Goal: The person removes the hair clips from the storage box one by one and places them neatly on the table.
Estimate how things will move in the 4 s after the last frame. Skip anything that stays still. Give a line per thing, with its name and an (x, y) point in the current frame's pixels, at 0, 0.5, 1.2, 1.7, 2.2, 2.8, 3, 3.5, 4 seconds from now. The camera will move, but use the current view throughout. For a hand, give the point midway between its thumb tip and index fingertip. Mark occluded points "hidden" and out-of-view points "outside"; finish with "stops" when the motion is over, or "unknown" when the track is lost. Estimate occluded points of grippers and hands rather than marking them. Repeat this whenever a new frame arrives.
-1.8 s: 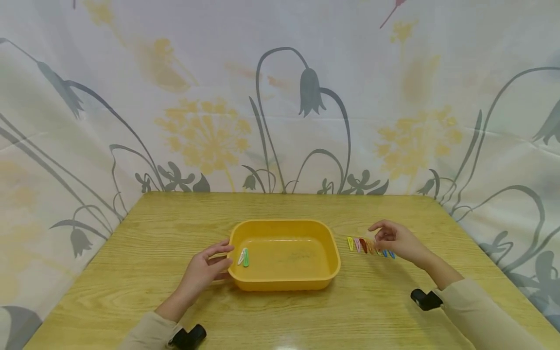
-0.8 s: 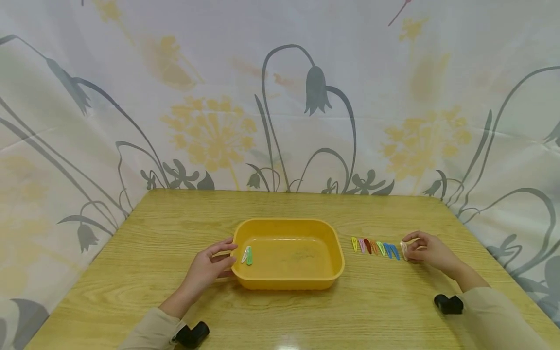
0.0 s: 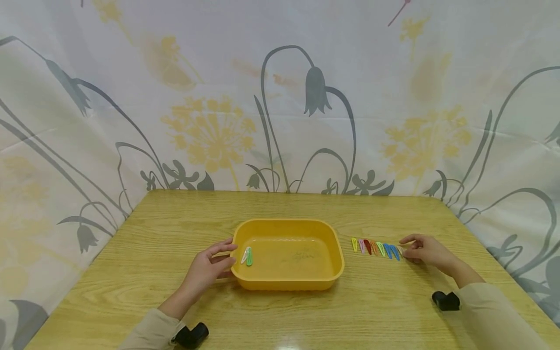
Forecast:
right hand: (401, 246) (391, 229) (366, 217) (351, 210) (330, 208) (308, 210) (299, 213) (273, 224) (257, 246)

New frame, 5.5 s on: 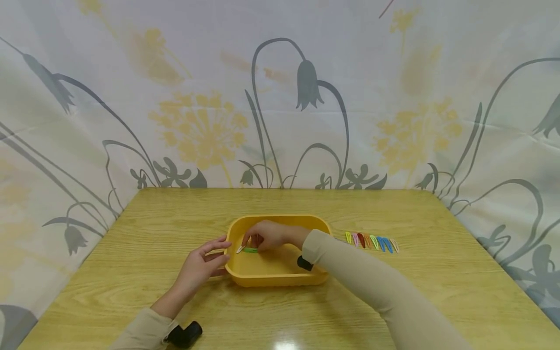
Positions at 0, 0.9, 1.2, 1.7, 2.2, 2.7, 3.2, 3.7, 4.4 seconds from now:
green hair clip: (250, 250) (269, 230) (284, 224) (306, 219) (330, 215) (354, 213) (376, 220) (390, 229) (400, 239)
right hand: (254, 247) (272, 229) (287, 223) (309, 219) (332, 215) (355, 213) (376, 219) (391, 228) (402, 239)

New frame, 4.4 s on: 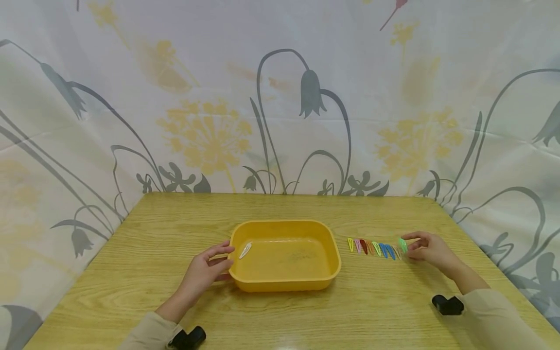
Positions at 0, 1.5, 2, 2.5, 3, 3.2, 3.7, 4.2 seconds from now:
right hand: (404, 245) (384, 226) (363, 215) (332, 206) (309, 206) (299, 209) (281, 213) (267, 226)

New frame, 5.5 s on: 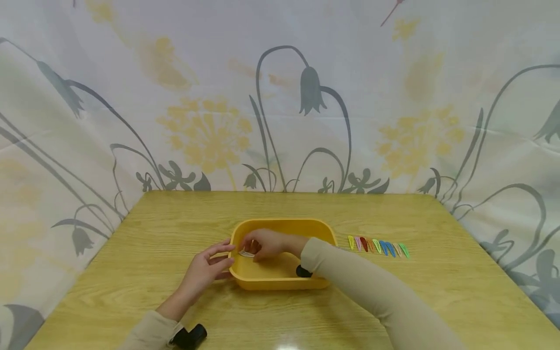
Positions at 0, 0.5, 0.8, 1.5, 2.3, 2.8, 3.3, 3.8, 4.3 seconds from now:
white hair clip: (247, 254) (246, 254) (245, 251) (251, 234) (277, 223) (304, 220) (328, 218) (352, 219) (376, 224)
right hand: (250, 255) (249, 254) (249, 252) (254, 233) (279, 222) (305, 218) (330, 217) (353, 217) (375, 222)

